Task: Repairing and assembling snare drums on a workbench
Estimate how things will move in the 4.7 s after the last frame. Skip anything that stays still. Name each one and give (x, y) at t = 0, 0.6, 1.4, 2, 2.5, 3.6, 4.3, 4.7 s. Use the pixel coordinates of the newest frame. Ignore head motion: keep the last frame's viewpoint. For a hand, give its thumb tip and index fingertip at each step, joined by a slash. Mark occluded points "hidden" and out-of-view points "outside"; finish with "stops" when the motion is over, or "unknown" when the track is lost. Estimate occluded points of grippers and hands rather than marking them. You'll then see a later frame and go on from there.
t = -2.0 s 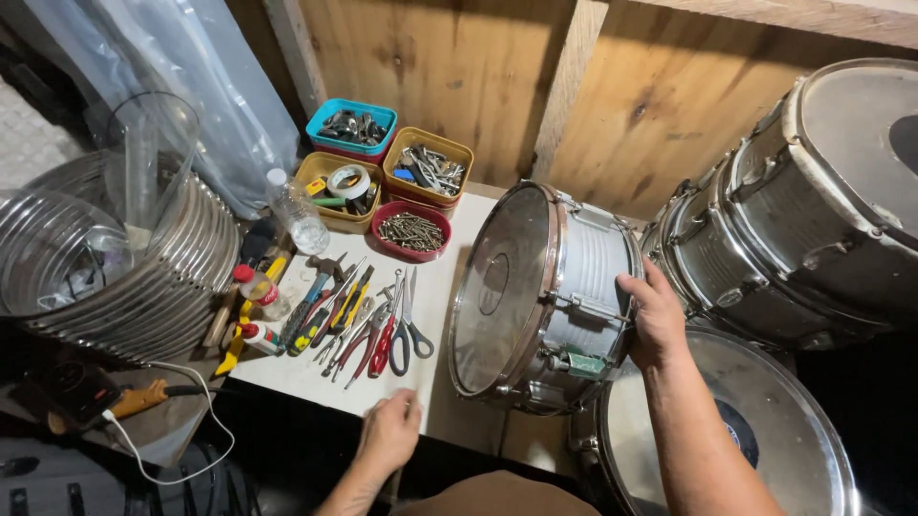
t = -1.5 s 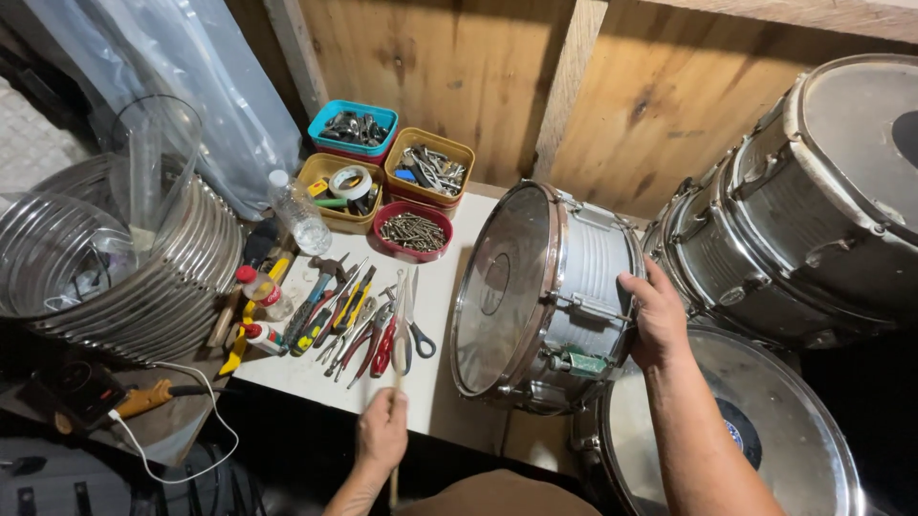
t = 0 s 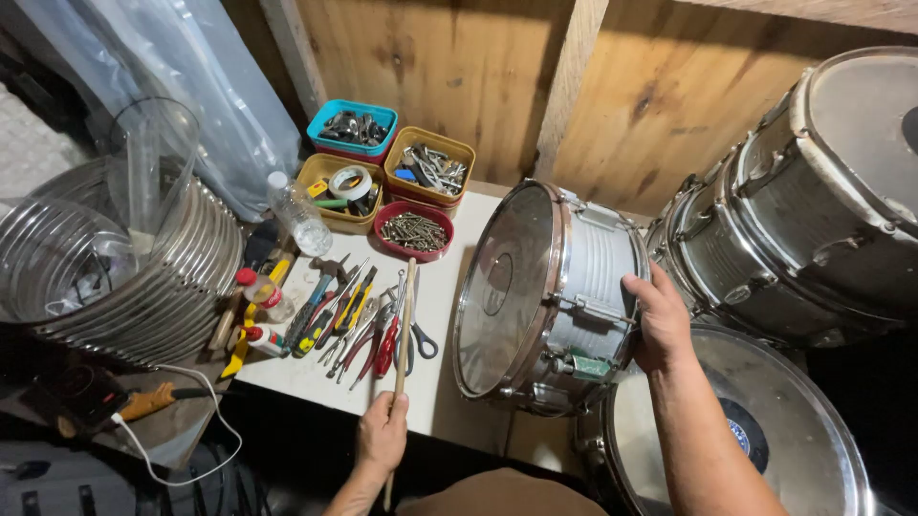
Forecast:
silver snare drum with clear heads and green strainer: (549, 297) (550, 299) (595, 263) outside outside outside outside outside
wooden drumstick: (400, 370) (408, 325) (467, 337) (513, 346) stops
left hand: (402, 396)/(402, 409) (402, 353)/(391, 335) (467, 337)/(469, 319) outside outside outside outside outside
right hand: (630, 277)/(634, 253) (631, 281)/(648, 256) (744, 287)/(742, 246) outside outside outside outside outside

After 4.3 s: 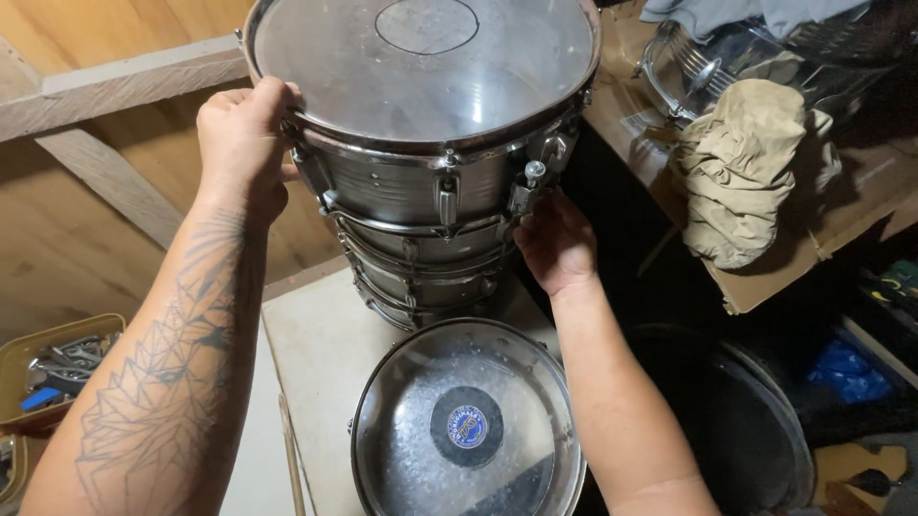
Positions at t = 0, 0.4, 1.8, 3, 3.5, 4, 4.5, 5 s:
silver snare drum with clear heads and green strainer: (425, 97) (424, 98) (166, 358) (214, 437) (187, 448) (165, 468) (168, 471) (172, 466)
left hand: (286, 91)/(297, 104) (292, 93)/(292, 111) outside outside outside outside (141, 488)/(121, 483) (140, 485)/(127, 481)
right hand: (557, 197)/(555, 202) (614, 125)/(610, 133) outside outside/(45, 457) outside outside/(189, 490) outside/(197, 496) outside/(202, 493)

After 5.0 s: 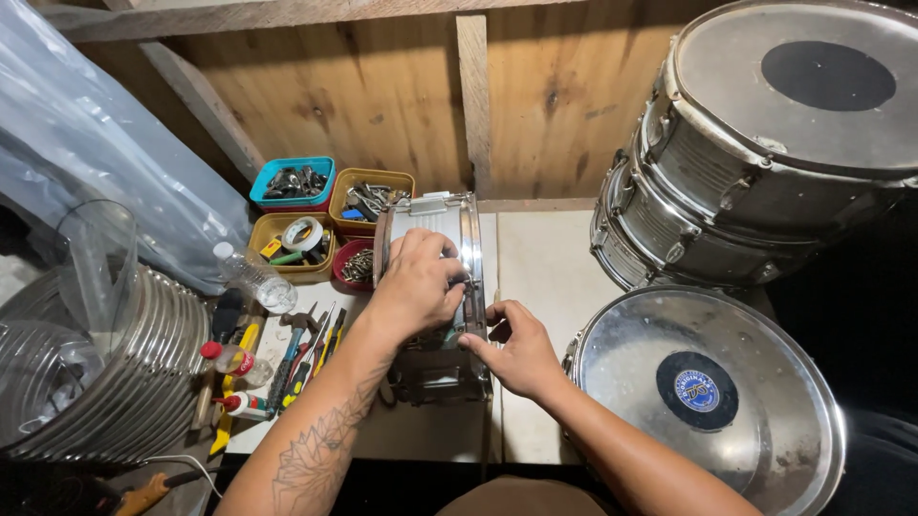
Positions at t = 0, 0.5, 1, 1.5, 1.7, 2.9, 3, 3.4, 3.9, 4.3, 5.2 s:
wooden drumstick: (486, 416) (486, 416) (486, 416) (486, 416) (486, 416) (486, 416) (486, 416) (486, 416) (486, 416) (486, 416) (537, 362)
left hand: (460, 290)/(454, 282) (458, 292)/(451, 282) (457, 292)/(452, 285) (459, 292)/(451, 285) (461, 292)/(455, 284) (335, 368)/(335, 365) (343, 349)/(345, 350) (374, 314)/(373, 309) (366, 319)/(365, 316) (360, 301)/(359, 287) (379, 448)/(382, 445)
right hand: (465, 339)/(489, 319) (466, 339)/(489, 318) (465, 341)/(489, 321) (466, 341)/(489, 321) (467, 342)/(489, 321) (467, 346)/(490, 326) (468, 349)/(490, 328) (476, 367)/(499, 347) (594, 461)/(604, 453) (516, 447)/(524, 448) (503, 451)/(514, 463)

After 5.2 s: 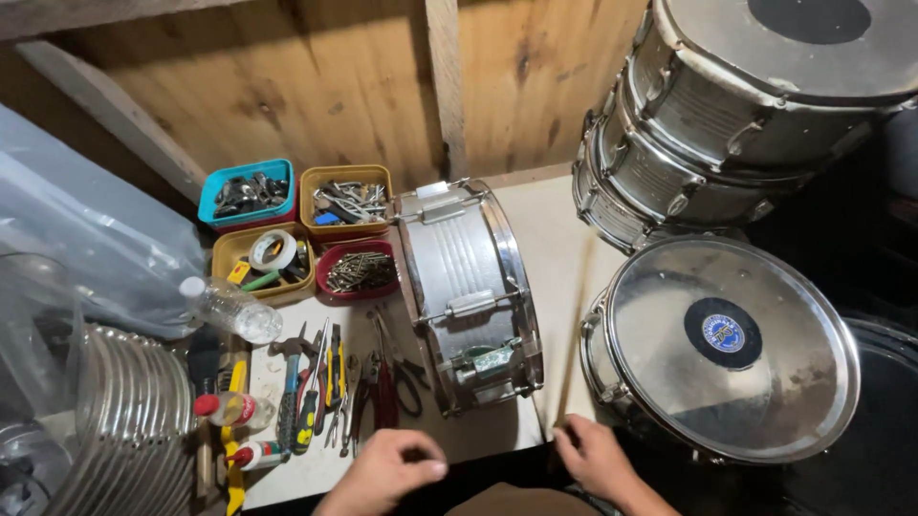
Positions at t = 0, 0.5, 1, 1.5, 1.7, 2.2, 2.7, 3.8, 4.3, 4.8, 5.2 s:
silver snare drum with clear heads and green strainer: (466, 294) (466, 294) (466, 294) (466, 295) (457, 281) (468, 251) (467, 256) (478, 273) (485, 288) (490, 283) (496, 283)
wooden drumstick: (574, 337) (390, 308) (316, 386) (321, 400) stops
small metal drum key: hidden hidden hidden hidden hidden hidden hidden hidden (423, 441) (441, 415) (492, 381)
left hand: (445, 464)/(445, 459) (427, 396)/(430, 390) (323, 408)/(322, 423) (440, 372)/(427, 350) (449, 350)/(440, 351) (500, 328)/(480, 310) (441, 398)/(436, 371) (397, 385)/(389, 370) (433, 439)/(427, 444) (457, 415)/(451, 403) (502, 382)/(504, 371)
right hand: (554, 431)/(566, 440) (490, 470)/(499, 439) (535, 359)/(545, 340) (511, 302)/(527, 289) (499, 264)/(515, 257) (473, 229)/(480, 199) (488, 248)/(488, 233) (512, 339)/(509, 333) (514, 374)/(512, 376) (527, 373)/(516, 358) (588, 365)/(588, 347)

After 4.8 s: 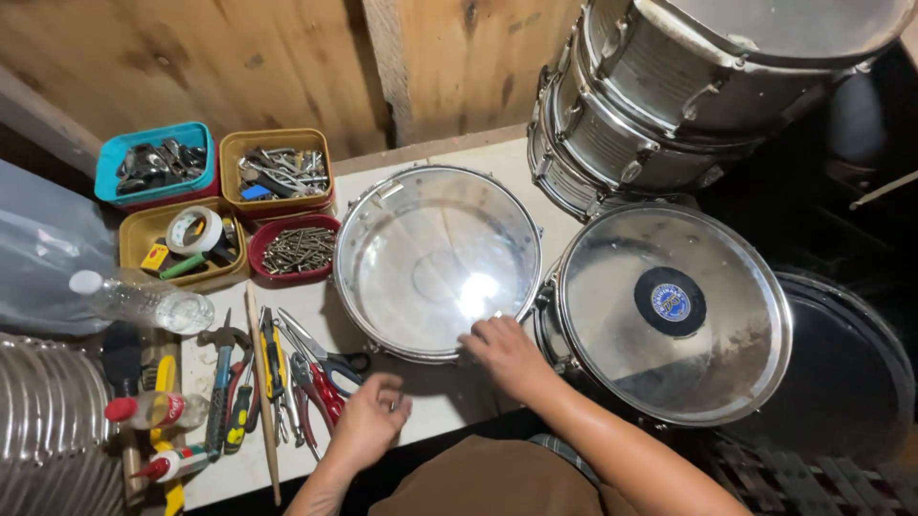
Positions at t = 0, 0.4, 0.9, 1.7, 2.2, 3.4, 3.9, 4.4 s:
small metal drum key: (392, 403) (442, 367) (492, 333) (418, 345) (465, 364) (404, 384) (441, 389) (466, 366)
left hand: (408, 403)/(402, 389) (453, 368)/(455, 356) (504, 338)/(503, 328) (429, 351)/(419, 345) (467, 367)/(466, 361) (416, 381)/(408, 385) (448, 389)/(448, 396) (470, 367)/(464, 378)
right hand: (480, 354)/(467, 340) (541, 343)/(540, 326) (567, 333)/(571, 300) (535, 313)/(541, 306) (537, 315)/(543, 308) (550, 234)/(537, 232) (555, 239)/(548, 242) (537, 316)/(541, 309)

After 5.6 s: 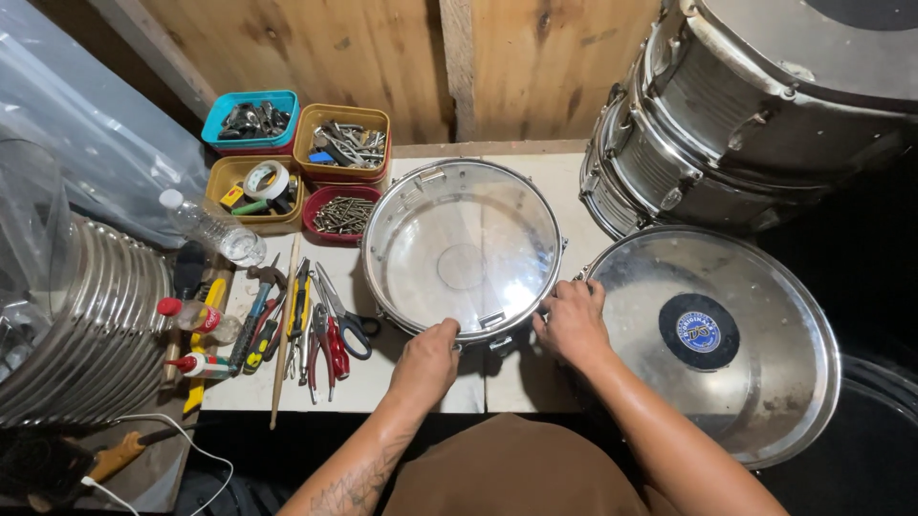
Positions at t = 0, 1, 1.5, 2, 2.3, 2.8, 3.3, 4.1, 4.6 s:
silver snare drum with clear heads and green strainer: (460, 251) (461, 252) (461, 251) (460, 251) (460, 253) (465, 239) (465, 235) (456, 226) (460, 216)
left hand: (454, 356)/(455, 339) (455, 348)/(436, 350) (459, 360)/(452, 348) (463, 351)/(458, 352) (416, 347)/(411, 322) (461, 350)/(464, 327) (445, 328)/(426, 309) (457, 315)/(431, 305) (476, 299)/(452, 299)
right hand: (535, 316)/(546, 314) (535, 316)/(545, 315) (534, 316)/(546, 315) (534, 317)/(545, 314) (536, 316)/(545, 312) (568, 253)/(573, 255) (522, 315)/(531, 308) (554, 265)/(562, 252) (563, 238)/(568, 222)

